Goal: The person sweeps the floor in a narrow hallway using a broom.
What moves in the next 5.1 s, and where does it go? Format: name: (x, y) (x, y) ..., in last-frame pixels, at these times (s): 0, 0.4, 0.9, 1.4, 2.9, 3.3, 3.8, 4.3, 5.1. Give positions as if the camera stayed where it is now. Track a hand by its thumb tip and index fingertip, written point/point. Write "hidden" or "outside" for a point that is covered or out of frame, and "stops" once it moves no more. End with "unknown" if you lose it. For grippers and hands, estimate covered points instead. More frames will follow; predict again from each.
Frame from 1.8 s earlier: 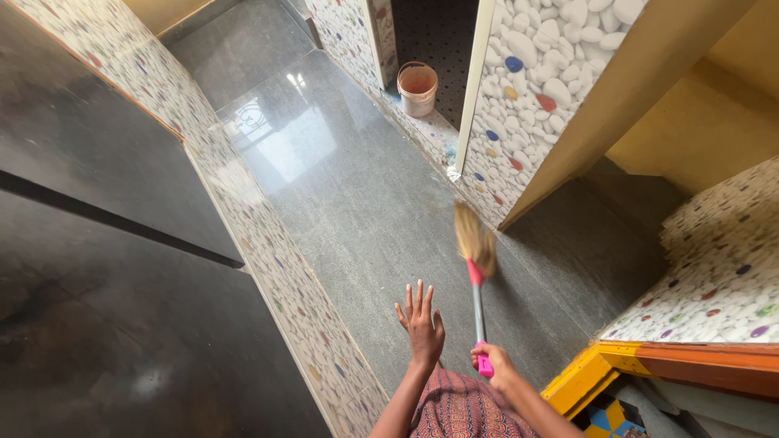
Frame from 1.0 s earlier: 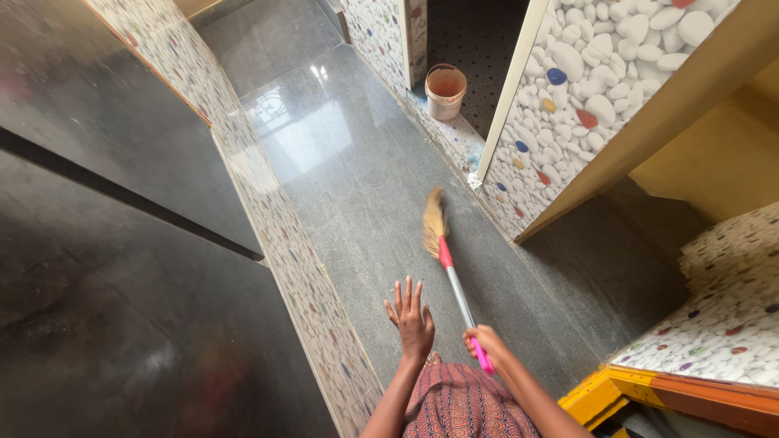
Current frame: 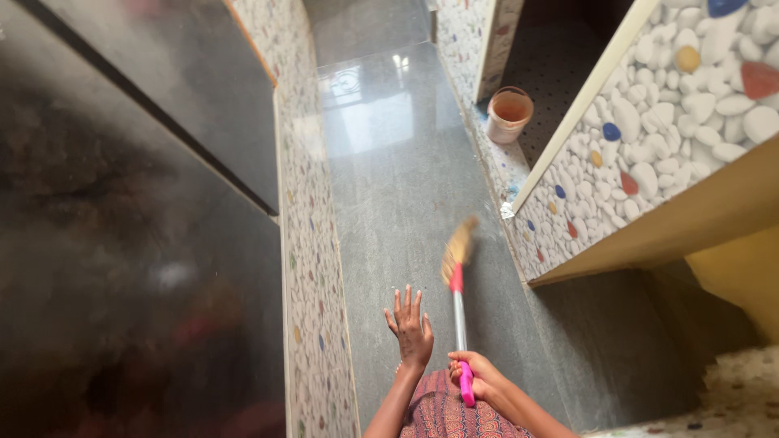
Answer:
grass broom with pink and silver handle: (456, 290) (453, 320) (445, 280) (432, 334) (428, 328) (453, 364) (431, 351) (512, 409) (461, 391)
left hand: (425, 317)/(419, 292) (431, 320)/(419, 298) (434, 336)/(418, 316) (416, 349)/(397, 331) (421, 401)/(396, 395) (446, 392)/(421, 390) (467, 390)/(443, 390) (481, 370)/(455, 370) (485, 388)/(461, 390)
right hand: (449, 350)/(454, 356) (453, 329)/(459, 329) (466, 337)/(477, 337) (436, 337)/(443, 336) (455, 375)/(462, 374) (455, 366)/(453, 367) (512, 367)/(514, 365) (545, 349)/(549, 352) (542, 359)/(536, 361)

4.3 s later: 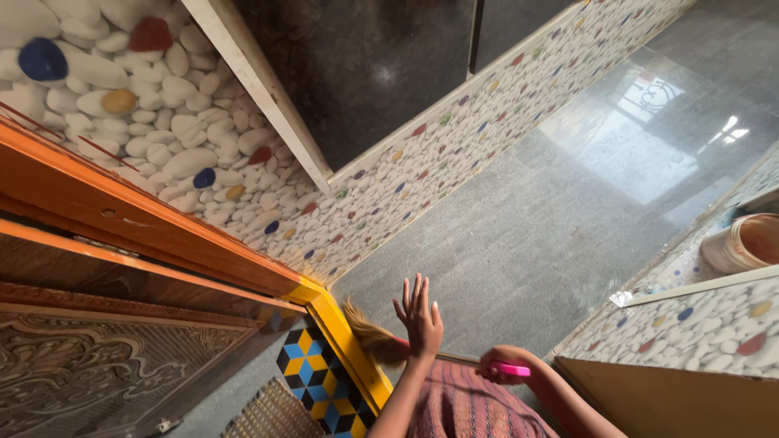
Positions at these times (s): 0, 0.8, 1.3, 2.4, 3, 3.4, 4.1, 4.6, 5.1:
grass broom with pink and silver handle: (411, 352) (407, 302) (431, 296) (482, 216) (461, 223) (491, 191) (508, 202) (485, 178) (537, 161)
left hand: (433, 304)/(424, 278) (420, 314)/(410, 291) (428, 311)/(415, 289) (416, 245)/(412, 223) (429, 216)/(428, 194) (423, 213)/(424, 191) (439, 204)/(442, 182) (461, 195)/(466, 174) (479, 180)/(485, 158)
right hand: (478, 370)/(477, 375) (468, 368)/(463, 365) (470, 323)/(467, 325) (477, 265)/(477, 269) (469, 253)/(465, 257) (459, 250)/(462, 250) (491, 240)/(489, 243) (483, 224)/(479, 226) (510, 206)/(510, 210)

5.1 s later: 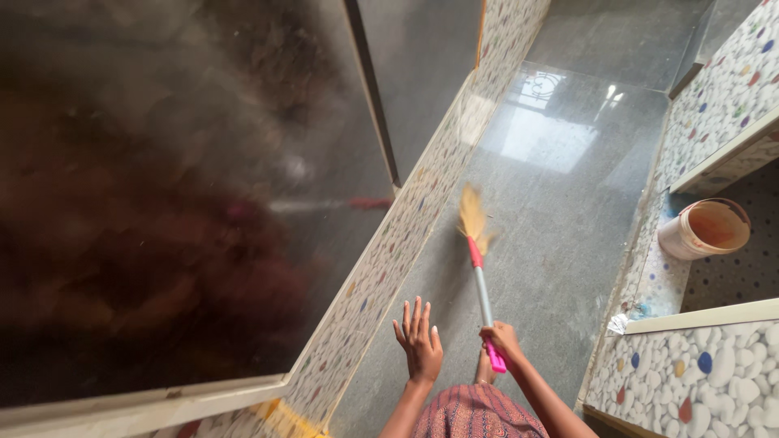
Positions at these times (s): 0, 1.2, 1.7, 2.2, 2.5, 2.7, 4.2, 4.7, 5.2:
grass broom with pink and silver handle: (477, 265) (454, 307) (509, 270) (480, 329) (509, 350) (550, 308) (507, 299) (528, 343) (542, 317)
left hand: (434, 329)/(427, 303) (451, 308)/(446, 283) (458, 314)/(456, 289) (475, 318)/(473, 289) (484, 318)/(482, 289) (489, 322)/(489, 292) (464, 305)/(480, 283) (480, 313)/(499, 298) (484, 312)/(503, 292)
right hand: (478, 329)/(479, 331) (505, 359)/(505, 355) (530, 331)/(532, 328) (535, 387)/(534, 383) (569, 405)/(568, 402) (574, 373)/(576, 369) (459, 361)/(464, 363) (479, 356)/(476, 358) (480, 369)/(484, 370)

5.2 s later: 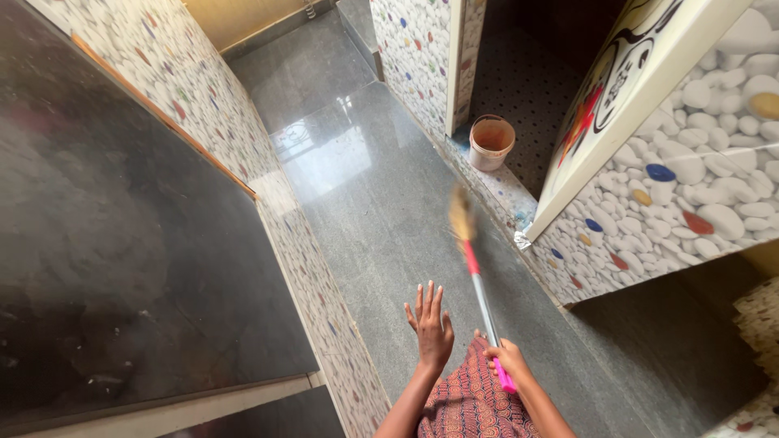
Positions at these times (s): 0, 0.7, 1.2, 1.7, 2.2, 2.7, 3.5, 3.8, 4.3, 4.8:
grass broom with pink and silver handle: (473, 271) (439, 250) (482, 238) (431, 215) (460, 209) (435, 199) (407, 191) (469, 202) (404, 190) (445, 178)
left hand: (445, 314)/(439, 288) (419, 294)/(414, 269) (413, 281)/(405, 258) (417, 257)/(409, 235) (420, 251)/(410, 230) (416, 249)/(404, 228) (406, 258)/(392, 241) (410, 243)/(396, 224) (407, 225)/(399, 206) (394, 221)/(386, 201)
right hand: (483, 350)/(486, 346) (461, 315)/(460, 311) (474, 285)/(479, 288) (463, 279)/(464, 275) (469, 255)/(474, 255) (450, 252)/(451, 256) (434, 245)/(435, 245) (461, 243)/(463, 244) (441, 237)/(438, 232) (445, 217)/(449, 218)

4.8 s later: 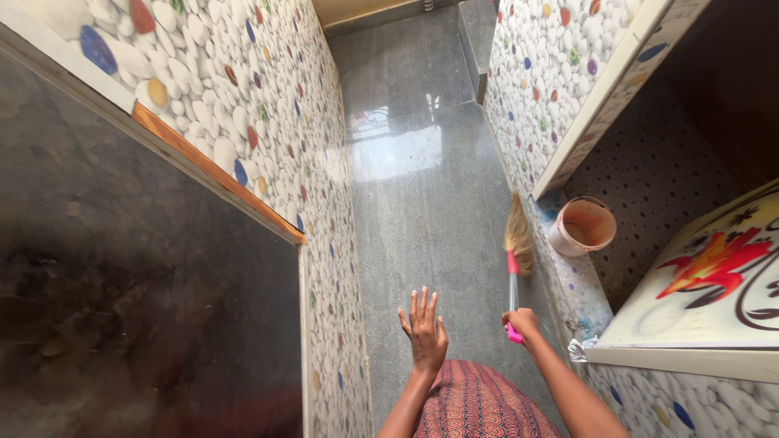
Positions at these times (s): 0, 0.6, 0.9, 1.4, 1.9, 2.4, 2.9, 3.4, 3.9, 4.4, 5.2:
grass broom with pink and silver handle: (512, 271) (467, 265) (447, 302) (432, 253) (425, 275) (406, 267) (426, 340) (418, 260) (414, 244) (445, 294) (415, 253)
left hand: (438, 319)/(435, 295) (428, 317)/(423, 292) (406, 319)/(398, 298) (406, 329)/(393, 306) (408, 321)/(392, 301) (410, 308)/(390, 293) (423, 303)/(403, 290) (424, 316)/(403, 303) (426, 313)/(406, 301) (431, 290)/(412, 275) (432, 281)/(413, 265)
right hand: (498, 317)/(502, 320) (451, 323)/(454, 323) (432, 331)/(435, 332) (435, 319)/(438, 319) (416, 296)/(428, 299) (453, 311)/(454, 313) (470, 312)/(472, 319) (457, 264)/(459, 268) (462, 282)/(464, 281) (499, 289)/(498, 295) (481, 279)/(480, 277)

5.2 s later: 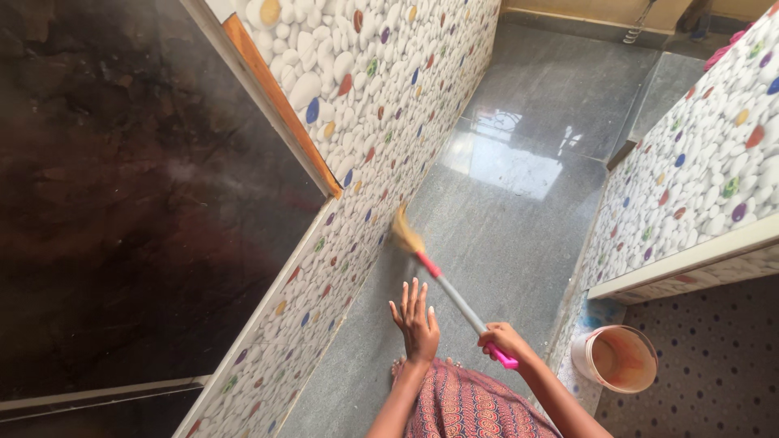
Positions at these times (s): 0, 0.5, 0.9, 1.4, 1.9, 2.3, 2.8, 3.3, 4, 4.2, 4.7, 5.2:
grass broom with pink and silver handle: (436, 274) (496, 262) (465, 237) (416, 265) (464, 218) (419, 198) (455, 196) (417, 209) (445, 196) (427, 217) (487, 208) (419, 203)
left hand: (430, 310)/(423, 285) (425, 304)/(420, 280) (420, 293)/(414, 270) (413, 275)/(405, 251) (409, 255)/(405, 232) (407, 241)/(403, 219) (401, 234)/(399, 212) (401, 228)/(400, 206) (416, 234)/(417, 210) (428, 234)/(431, 210) (422, 234)/(427, 211) (415, 218)/(417, 195)
right hand: (477, 339)/(478, 337) (511, 312)/(511, 313) (473, 303)/(475, 303) (445, 306)/(446, 311) (470, 268)/(473, 270) (440, 256)/(442, 257) (453, 244)/(454, 247) (433, 254)/(431, 257) (452, 264)/(452, 260) (445, 276)/(443, 277) (475, 266)/(478, 267) (432, 249)/(431, 253)

